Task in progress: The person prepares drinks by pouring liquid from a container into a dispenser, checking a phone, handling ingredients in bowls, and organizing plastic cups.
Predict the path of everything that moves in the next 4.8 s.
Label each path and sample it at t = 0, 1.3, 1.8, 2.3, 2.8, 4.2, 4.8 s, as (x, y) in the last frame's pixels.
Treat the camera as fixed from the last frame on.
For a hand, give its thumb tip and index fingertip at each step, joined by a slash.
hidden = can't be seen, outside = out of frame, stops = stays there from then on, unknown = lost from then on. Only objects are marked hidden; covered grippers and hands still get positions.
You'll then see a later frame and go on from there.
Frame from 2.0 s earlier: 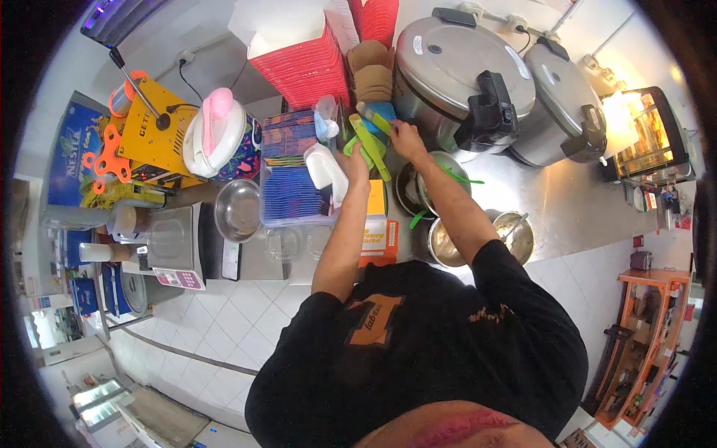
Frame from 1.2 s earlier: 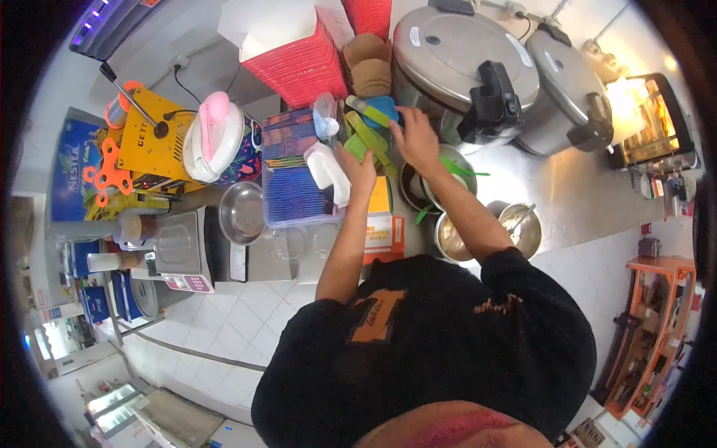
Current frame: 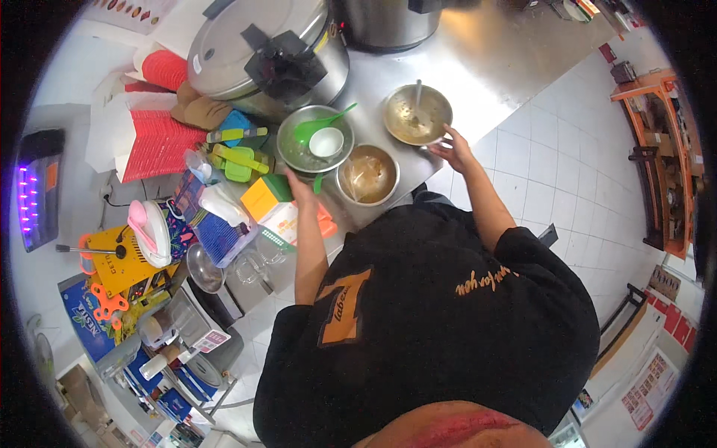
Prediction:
steel bowl with whisk: (418, 114) (382, 71) (382, 71) (411, 72) stops
steel bowl of brown sauce: (367, 175) (380, 131) (360, 109) stops
stacked steel bowls with green spoons: (315, 140) (320, 162) (328, 169) (307, 146) stops
left hand: (286, 170)/(295, 161) (335, 201)/(331, 198) (348, 203)/(349, 205) (334, 175)/(339, 170) (352, 176)/(350, 171) (253, 49)/(232, 61) (258, 44)/(240, 55)
right hand: (445, 125)/(443, 129) (411, 134)/(410, 134) (396, 101)/(395, 108) (428, 87)/(428, 92) (419, 93)/(413, 113) outside outside

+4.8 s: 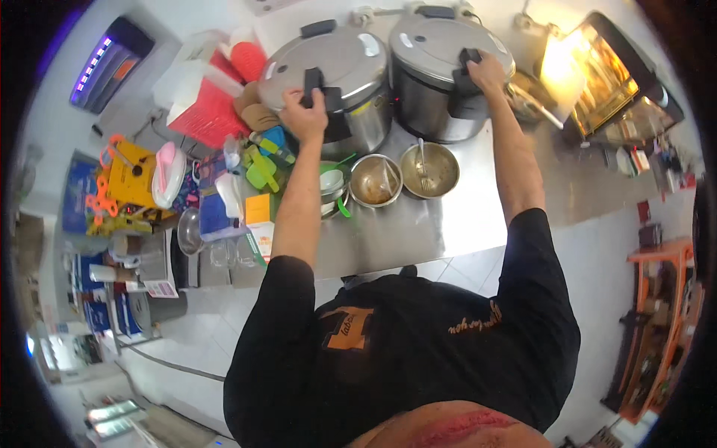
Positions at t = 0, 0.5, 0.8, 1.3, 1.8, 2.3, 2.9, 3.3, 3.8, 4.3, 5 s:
left hand: (316, 90)/(299, 91) (301, 81)/(288, 86) (297, 85)/(284, 88) (290, 85)/(279, 89) (430, 247)/(431, 216) (377, 261)/(413, 262) (298, 302)/(314, 298) (288, 376)/(296, 375) (284, 393)/(285, 392) (203, 360)/(206, 359) (192, 367)/(197, 369)
right hand: (470, 61)/(474, 52) (460, 60)/(465, 53) (460, 62)/(468, 55) (448, 52)/(453, 48) (455, 218)/(439, 205) (372, 310)/(380, 285) (381, 315)/(382, 309) (258, 312)/(256, 307) (196, 326)/(200, 325) (126, 287)/(131, 291) (139, 320)/(148, 315)

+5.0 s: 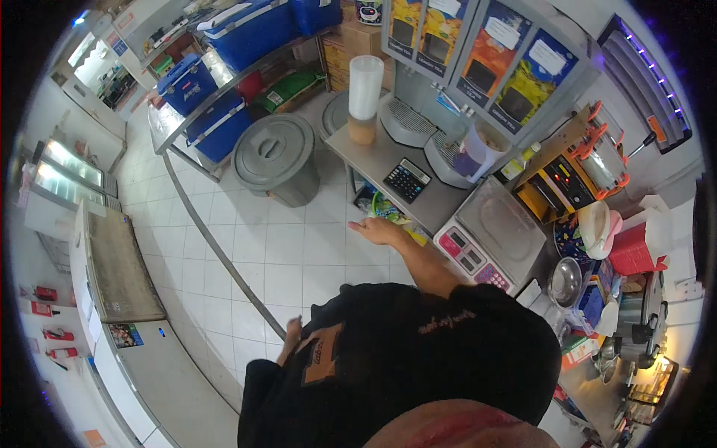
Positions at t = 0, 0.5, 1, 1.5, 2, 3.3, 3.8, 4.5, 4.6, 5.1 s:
stack of clear plastic cups: (364, 87) (364, 87) (360, 87) (366, 85) (356, 71) (383, 88) (383, 94) (384, 103) stops
left hand: (301, 313)/(301, 315) (323, 246)/(321, 246) (297, 315)/(297, 319) (286, 206)/(285, 206) (345, 111)/(342, 89) (383, 40)/(391, 34) (380, 50)/(388, 33) (382, 65)/(395, 35) (384, 66)/(395, 36) (383, 76)/(394, 37)
right hand: (352, 225)/(366, 232) (372, 170)/(397, 142) (350, 122)/(377, 95) (358, 116)/(381, 93) (356, 126)/(377, 94) (421, 228)/(403, 168) (416, 230)/(402, 170) (428, 230)/(401, 169) (428, 229)/(400, 169) (418, 237)/(401, 170)

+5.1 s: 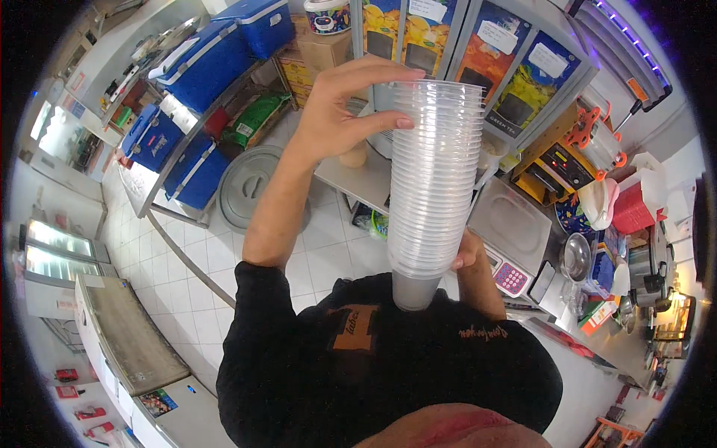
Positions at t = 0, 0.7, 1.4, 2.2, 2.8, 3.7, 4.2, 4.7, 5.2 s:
stack of clear plastic cups: (431, 188) (430, 185) (427, 181) (425, 181) (425, 187) (421, 189) (417, 188) stops
left hand: (405, 128)/(412, 75) (402, 140)/(408, 76) (396, 140)/(401, 73) (392, 149)/(398, 73) (389, 165)/(395, 81) (388, 187)/(396, 84) (386, 189)/(390, 87) (381, 201)/(381, 89) (381, 202)/(372, 88)
right hand: (453, 277)/(421, 209) (455, 266)/(416, 205) (453, 262)/(412, 206) (456, 262)/(416, 205) (450, 250)/(412, 205) (452, 261)/(409, 205) (447, 258)/(408, 206) stops

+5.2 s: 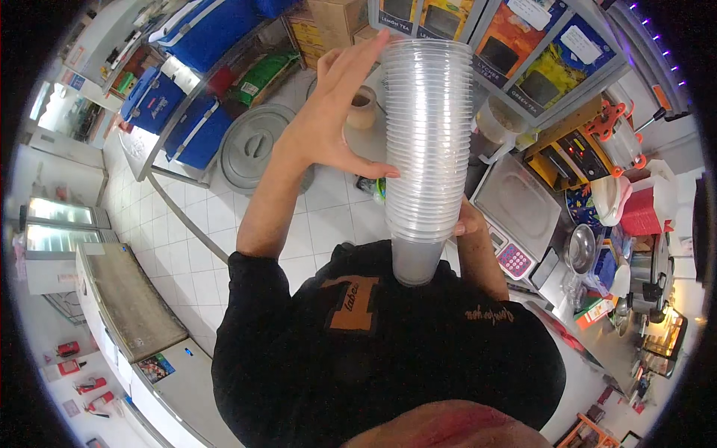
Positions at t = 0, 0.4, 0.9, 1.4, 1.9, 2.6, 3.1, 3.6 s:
left hand: (391, 169)/(389, 42) (389, 175)/(393, 51) (386, 186)/(395, 64) (387, 194)/(402, 75) (388, 197)/(409, 86) (384, 201)/(392, 183) stops
right hand: (453, 231)/(415, 168) (452, 229)/(413, 168) (449, 228)/(407, 171) (447, 228)/(408, 172) (448, 226)/(405, 173) (453, 221)/(416, 165) stops

